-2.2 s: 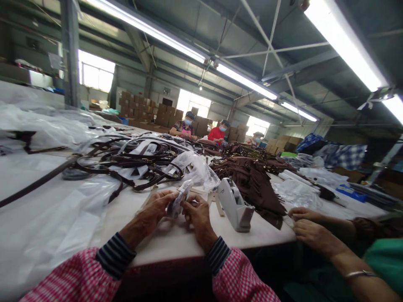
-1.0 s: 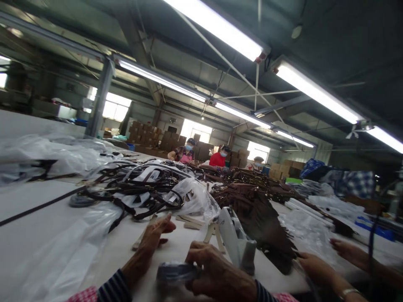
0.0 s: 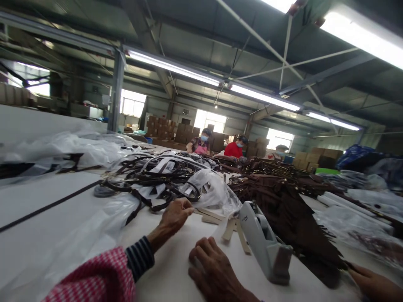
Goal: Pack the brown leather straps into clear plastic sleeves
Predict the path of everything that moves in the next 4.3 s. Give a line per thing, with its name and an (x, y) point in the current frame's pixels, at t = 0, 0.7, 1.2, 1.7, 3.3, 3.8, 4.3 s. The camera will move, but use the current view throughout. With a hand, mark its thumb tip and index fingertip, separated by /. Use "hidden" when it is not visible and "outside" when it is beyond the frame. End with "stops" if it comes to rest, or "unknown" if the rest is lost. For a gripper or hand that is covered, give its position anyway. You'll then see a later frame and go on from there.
brown leather strap with gold buckle: hidden (181, 183) (175, 167) (217, 121) (118, 188) (230, 137) (202, 218)
left hand: (192, 208)/(191, 211) (178, 185)/(177, 188) (172, 179)/(173, 179) (224, 127)/(224, 130) unknown
right hand: (192, 270)/(191, 263) (190, 274)/(192, 265) (193, 269)/(193, 267) (192, 266)/(193, 234) (390, 279)/outside unknown

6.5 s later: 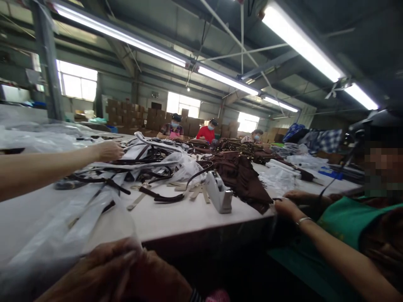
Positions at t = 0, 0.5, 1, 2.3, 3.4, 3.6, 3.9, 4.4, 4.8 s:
brown leather strap with gold buckle: (176, 197) (176, 197) (176, 197) (169, 202) (199, 199) (196, 204) (191, 209) (193, 209) (212, 177)
clear plastic sleeve: (126, 239) (101, 298) (141, 259) (145, 234) (162, 271) (163, 269) (163, 268) (164, 267) (171, 248)
right hand: (119, 257)/(110, 255) (142, 222)/(129, 228) (150, 233)/(130, 242) (175, 202)/(172, 206) (195, 193)/(191, 200) (194, 195)/(189, 202) (190, 199)/(186, 207) (194, 194)/(189, 203) (219, 158)/(212, 166)

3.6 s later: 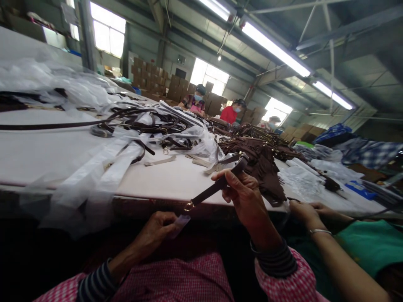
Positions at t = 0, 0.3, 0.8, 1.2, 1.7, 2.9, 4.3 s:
brown leather strap with gold buckle: (224, 180) (218, 184) (221, 185) (254, 158) (258, 155) (246, 165) (236, 170)
clear plastic sleeve: (179, 225) (179, 224) (183, 225) (197, 213) (204, 211) (198, 209) (190, 209)
left hand: (186, 220)/(176, 235) (185, 220)/(177, 233) (190, 223)/(187, 230) (218, 200)/(214, 206) (214, 222)/(221, 208) (218, 207)/(199, 209) (229, 205)/(227, 196)
right hand: (226, 171)/(218, 177) (221, 174)/(214, 180) (227, 170)/(218, 178) (276, 135)/(259, 145) (282, 133)/(264, 141) (264, 144)/(250, 155) (223, 177)/(218, 175)

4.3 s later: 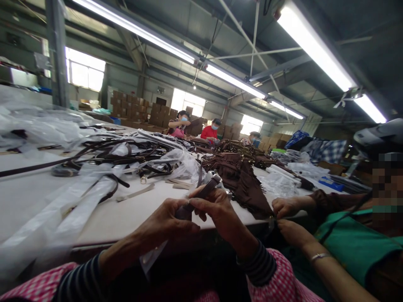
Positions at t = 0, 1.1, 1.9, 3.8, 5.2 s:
brown leather strap with gold buckle: (205, 191) (202, 205) (205, 209) (192, 206) (193, 217)
clear plastic sleeve: (161, 243) (165, 256) (174, 241) (163, 264) (153, 261)
left hand: (201, 229)/(201, 220) (172, 279)/(186, 249) (184, 262)/(172, 256) (163, 299)/outside (182, 278)/(174, 271)
right hand: (191, 201)/(189, 199) (197, 205)/(195, 203) (186, 235)/(184, 232) (177, 230)/(172, 229) (173, 239)/(172, 235)

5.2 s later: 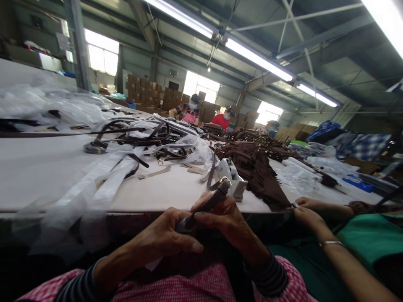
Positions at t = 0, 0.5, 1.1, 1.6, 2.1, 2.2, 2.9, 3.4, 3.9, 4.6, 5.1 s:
brown leather strap with gold buckle: (213, 200) (215, 196) (212, 194) (205, 198) (204, 202) (206, 204) (208, 204) (207, 211) (207, 204) (207, 191) (212, 186)
clear plastic sleeve: (176, 233) (181, 222) (175, 223) (177, 222) (178, 225) (183, 225) (176, 236) (179, 236) (176, 233) (180, 226) (189, 207)
left hand: (203, 251)/(194, 244) (200, 226)/(192, 228) (186, 217)/(187, 209) (193, 225)/(191, 228) (192, 239)/(187, 232) (194, 241)/(194, 228) (180, 275)/(188, 253) (186, 260)/(165, 263) (190, 259)/(173, 264) (197, 224)/(185, 244) (201, 208)/(190, 220)
right hand: (196, 217)/(194, 213) (196, 206)/(196, 208) (193, 201)/(192, 206) (188, 221)/(185, 217) (208, 196)/(203, 193) (211, 203)/(204, 198) (204, 214)/(197, 206) (213, 193)/(210, 189) (209, 193)/(210, 190) (206, 187)/(209, 184) (216, 178)/(221, 178)

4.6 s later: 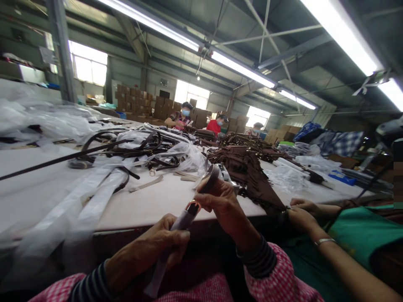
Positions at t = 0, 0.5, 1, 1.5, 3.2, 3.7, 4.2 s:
brown leather strap with gold buckle: (198, 200) (203, 194) (198, 201) (196, 203) (200, 196) (189, 192) (178, 185)
clear plastic sleeve: (173, 239) (181, 217) (182, 242) (176, 242) (181, 224) (165, 221) (150, 209)
left hand: (189, 235)/(179, 257) (193, 217)/(183, 231) (201, 267)/(192, 284) (196, 237)/(188, 259) (190, 213)/(182, 229) (178, 196)/(172, 211) (167, 186)/(161, 195)
right hand: (195, 196)/(199, 193) (205, 186)/(210, 186) (196, 193)/(201, 191) (192, 197)/(196, 194) (215, 165)/(195, 171) (206, 161)/(188, 163) (202, 149)/(174, 155)

